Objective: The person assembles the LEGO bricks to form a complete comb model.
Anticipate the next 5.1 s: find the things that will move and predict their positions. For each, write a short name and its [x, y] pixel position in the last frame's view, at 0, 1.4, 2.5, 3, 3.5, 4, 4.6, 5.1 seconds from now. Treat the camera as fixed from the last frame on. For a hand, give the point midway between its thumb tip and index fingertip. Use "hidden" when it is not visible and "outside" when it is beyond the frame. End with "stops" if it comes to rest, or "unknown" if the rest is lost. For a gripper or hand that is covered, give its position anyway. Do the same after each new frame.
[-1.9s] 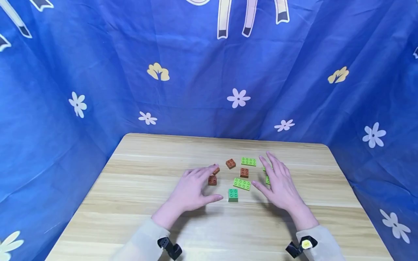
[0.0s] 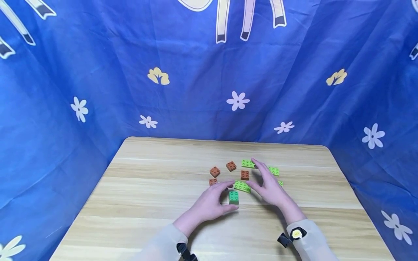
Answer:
brown 2x2 brick: [245, 175] [245, 175] [245, 175] [245, 174] [245, 173] [244, 174] [242, 176] [239, 183]
right hand: [238, 170] [235, 173] [233, 174] [233, 173] [231, 173] [230, 175] [227, 177] [225, 184]

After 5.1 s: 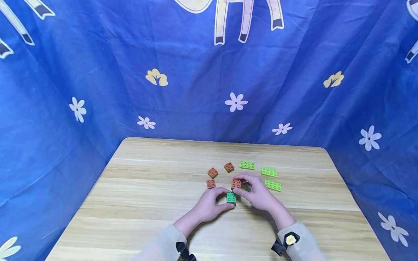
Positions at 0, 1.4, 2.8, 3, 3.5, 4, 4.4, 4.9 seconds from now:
brown 2x2 brick: [236, 184] [232, 194] stops
right hand: [222, 185] [218, 197] [218, 199] [218, 199] [218, 198] [218, 198] [221, 196] [230, 191]

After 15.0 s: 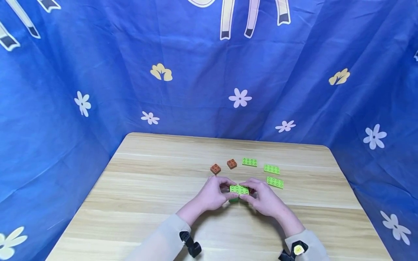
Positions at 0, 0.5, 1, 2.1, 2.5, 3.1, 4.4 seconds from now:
brown 2x2 brick: [213, 178] [213, 178] [213, 178] [214, 180] [214, 179] [220, 179] [234, 184]
left hand: [227, 192] [227, 189] [214, 181] [206, 181] [206, 180] [212, 180] [227, 184]

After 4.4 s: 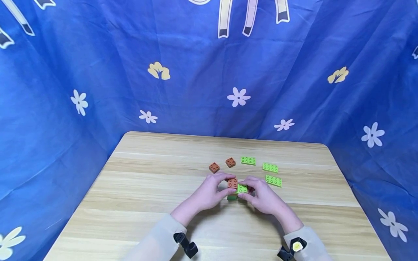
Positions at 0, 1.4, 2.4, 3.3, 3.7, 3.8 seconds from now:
right hand: [227, 190] [227, 190] [226, 190] [237, 186] [245, 182] [248, 181]

